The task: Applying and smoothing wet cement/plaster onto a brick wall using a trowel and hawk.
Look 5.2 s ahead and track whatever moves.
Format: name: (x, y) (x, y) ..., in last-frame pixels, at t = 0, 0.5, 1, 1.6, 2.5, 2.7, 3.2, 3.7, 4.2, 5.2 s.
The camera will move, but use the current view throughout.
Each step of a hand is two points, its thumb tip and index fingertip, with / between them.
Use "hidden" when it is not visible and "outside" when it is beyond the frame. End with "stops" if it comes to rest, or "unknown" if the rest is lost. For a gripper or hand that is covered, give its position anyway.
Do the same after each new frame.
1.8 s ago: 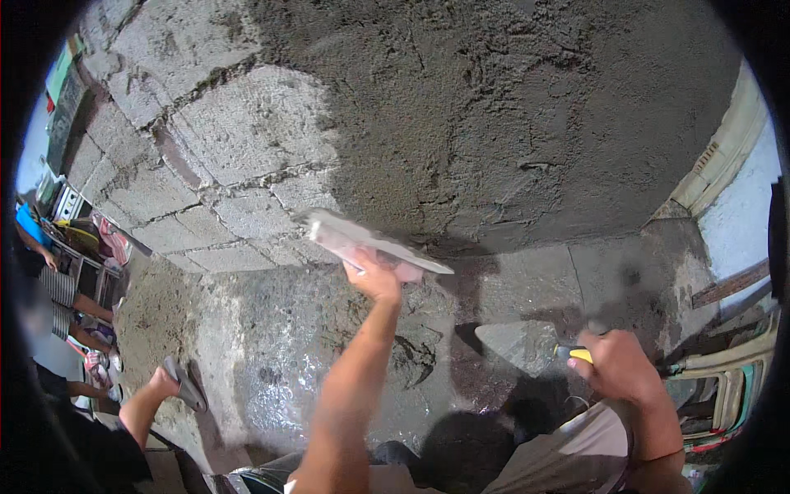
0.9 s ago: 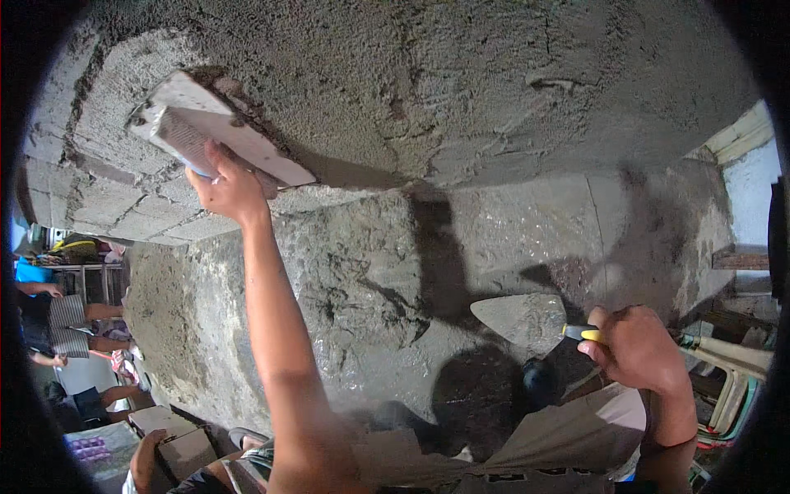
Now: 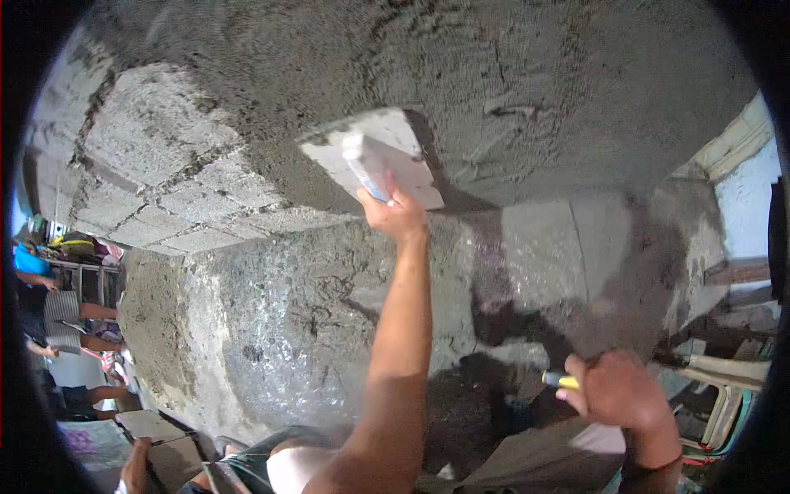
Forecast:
rectangular plastering float with white and blue handle: (373, 158) (271, 167) (299, 244) (238, 314) (267, 309) (268, 314) (275, 311) (280, 319) (276, 323) (284, 317)
pointed trowel with yellow and gray handle: (516, 368) (496, 335) (491, 379) (459, 328) (430, 347) (455, 353) (441, 259) (454, 310) (365, 287) (422, 338)
left hand: (383, 170)/(371, 181) (269, 170)/(255, 182) (276, 244)/(285, 244) (209, 329)/(216, 301) (238, 321)/(251, 310) (242, 323)/(258, 312) (248, 316)/(263, 302) (254, 316)/(268, 301) (254, 322)/(267, 303) (263, 313)/(278, 295)
right hand: (567, 395)/(587, 377) (550, 359)/(563, 339) (544, 408)/(563, 390) (497, 344)/(514, 336) (474, 359)/(488, 349) (490, 359)/(502, 350) (501, 280)/(518, 271) (488, 316)/(505, 310) (391, 298)/(411, 293) (460, 339)/(478, 330)

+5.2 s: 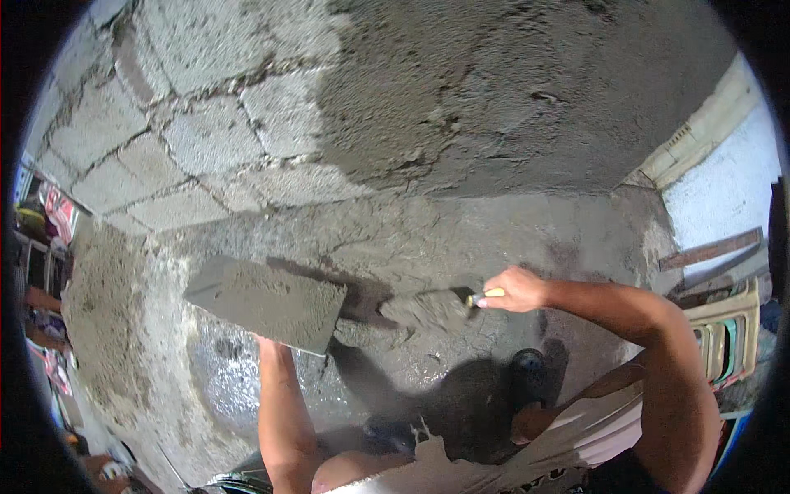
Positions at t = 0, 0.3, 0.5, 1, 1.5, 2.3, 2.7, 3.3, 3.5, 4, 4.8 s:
rectangular plastering float with white and blue handle: (269, 303) (280, 301) (286, 301) (285, 309) (290, 309) (287, 311) (290, 311) (278, 280) (308, 217) (417, 113) (454, 208)
pointed trowel with yellow and gray handle: (438, 309) (483, 164) (479, 249) (453, 117) (457, 130) (442, 92) (430, 184) (441, 193) (500, 237) (573, 236) (608, 259)
left hand: (245, 298)/(264, 277) (251, 296)/(269, 275) (256, 291)/(273, 272) (257, 300)/(276, 283) (261, 304)/(277, 288) (257, 301)/(278, 284) (260, 305)/(277, 289) (261, 278)/(278, 266) (309, 221)/(297, 216) (430, 130)/(415, 132) (463, 231)/(454, 223)
right hand: (481, 301)/(492, 295) (534, 207)/(545, 227) (533, 238)/(549, 241) (513, 150)/(524, 138) (521, 161)/(531, 146) (453, 166)/(465, 166) (445, 233)/(450, 228) (473, 234)/(480, 234) (551, 262)/(558, 260) (618, 268)/(626, 273) (643, 286)/(652, 287)

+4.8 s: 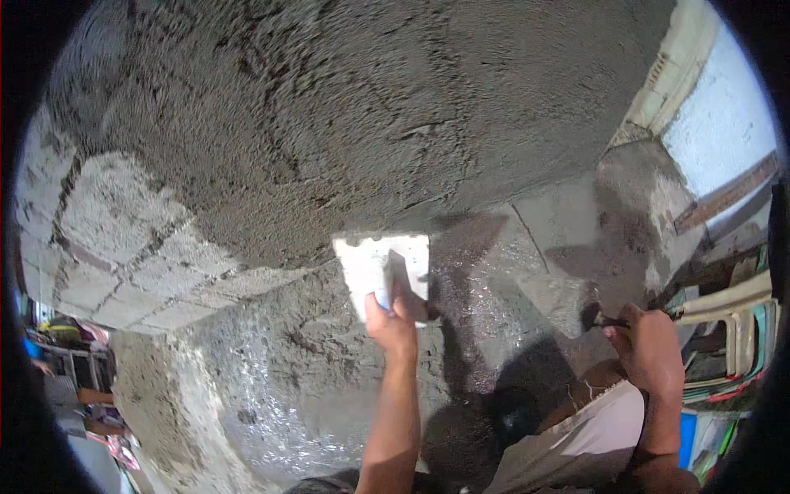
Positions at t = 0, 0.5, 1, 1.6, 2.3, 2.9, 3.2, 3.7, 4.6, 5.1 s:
rectangular plastering float with white and blue handle: (384, 274) (395, 51) (394, 153) (397, 305) (416, 156) (223, 253) (265, 299) (302, 181) (210, 378) (226, 397)
pointed trowel with yellow and gray handle: (563, 304) (554, 323) (554, 332) (546, 334) (549, 322) (520, 339) (541, 351) (539, 343) (427, 355) (344, 375)
left hand: (398, 295)/(387, 291) (364, 92)/(369, 59) (406, 165)/(416, 152) (398, 295)/(367, 284) (436, 192)/(414, 185) (228, 254)/(216, 266) (253, 296)/(242, 308) (324, 203)/(303, 207) (191, 381)/(200, 388) (211, 404)/(220, 390)
right hand: (614, 333)/(631, 329) (591, 360)/(611, 350) (606, 355)/(623, 343) (593, 365)/(613, 353) (603, 337)/(616, 329) (577, 347)/(594, 341) (599, 367)/(615, 362) (593, 358)/(610, 351) (459, 347)/(469, 332) (371, 368)/(383, 360)

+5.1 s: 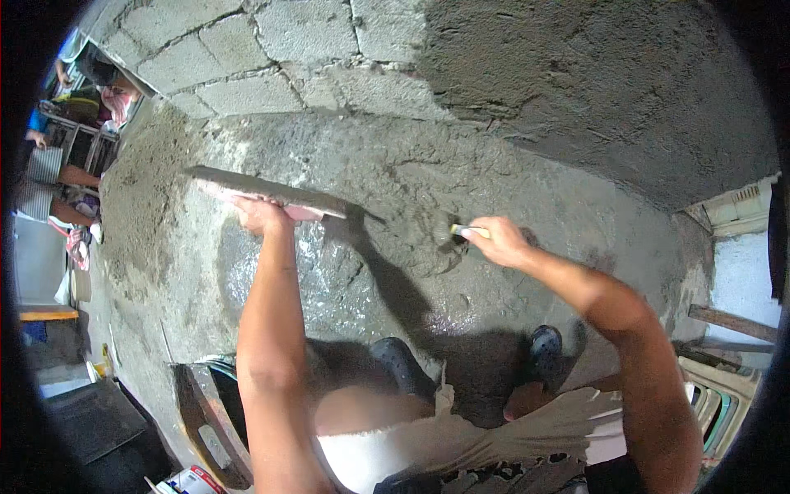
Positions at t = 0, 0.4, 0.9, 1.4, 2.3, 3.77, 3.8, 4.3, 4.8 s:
rectangular plastering float with white and blue handle: (265, 194) (290, 128) (465, 195) (456, 209) (499, 214) (493, 204) stops
pointed trowel with yellow and gray handle: (432, 227) (550, 198) (554, 144) (546, 195) (586, 145) (579, 163) (577, 162) (573, 145) (556, 163)
left hand: (243, 194)/(262, 184) (261, 120)/(272, 120) (482, 169)/(486, 162) (477, 196)/(486, 188) (502, 199)/(523, 188) (513, 192)/(530, 181) (512, 192)/(529, 182) (509, 192)/(521, 179) (500, 186)/(518, 174)
right hand: (471, 232)/(479, 233) (604, 217)/(606, 217) (604, 211)/(617, 184) (625, 224)/(622, 219) (642, 209)/(648, 183) (634, 249)/(647, 221) (630, 254)/(643, 224) (632, 225)/(638, 201) (612, 239)/(617, 213)

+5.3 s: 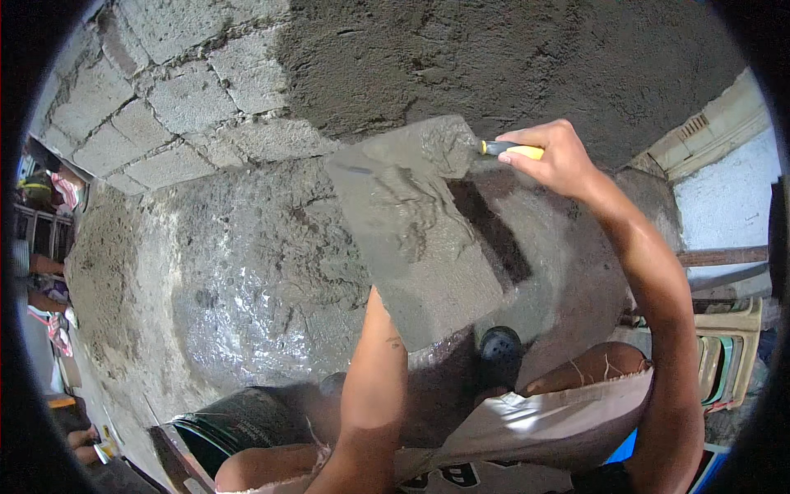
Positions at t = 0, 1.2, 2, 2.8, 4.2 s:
rectangular plastering float with white and blue handle: (413, 243) (427, 240) (430, 240) (409, 218) (405, 92)
pointed trowel with yellow and gray handle: (430, 147) (473, 183) (485, 160) (451, 219) (623, 123)
left hand: (381, 218)/(413, 198) (381, 249)/(407, 231) (399, 226)/(421, 210) (411, 203)/(430, 187) (372, 92)/(392, 92)
right hand: (512, 162)/(508, 142) (560, 215)/(558, 190) (550, 199)/(558, 184) (529, 276)/(536, 244) (647, 192)/(639, 191)

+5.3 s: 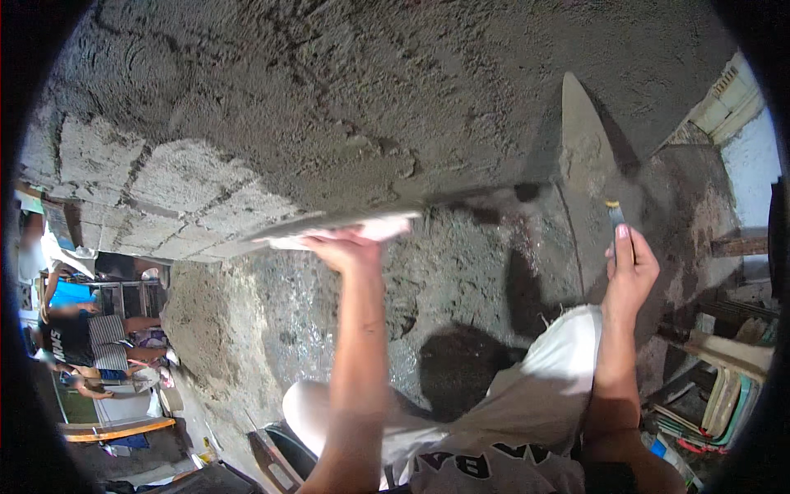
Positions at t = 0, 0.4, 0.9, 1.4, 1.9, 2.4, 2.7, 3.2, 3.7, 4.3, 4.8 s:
rectangular plastering float with white and blue handle: (336, 230) (380, 159) (262, 142) (251, 234) (333, 178) (475, 164) (416, 267) (379, 240) (400, 147) (356, 277) (323, 287)
pointed trowel with yellow and gray handle: (586, 146) (619, 146) (642, 138) (597, 128) (607, 131) (639, 143) (621, 140) (611, 123) (641, 133) (462, 218) (460, 124)
left hand: (301, 242)/(319, 213) (344, 178)/(368, 168) (214, 171)/(243, 150) (225, 244)/(235, 238) (322, 184)/(328, 183) (474, 191)/(460, 189) (393, 267)/(410, 256) (360, 236)/(368, 225) (417, 163)/(407, 163) (349, 291)/(341, 278) (322, 297)/(323, 296)
right hand: (624, 230)/(621, 224) (644, 227)/(637, 222) (645, 200)/(637, 199) (617, 205)/(606, 209) (628, 208)/(615, 204) (649, 222)/(636, 216) (639, 211)/(626, 212) (633, 208)/(621, 210) (652, 216)/(639, 216) (498, 253)/(517, 238) (523, 185)/(553, 180)

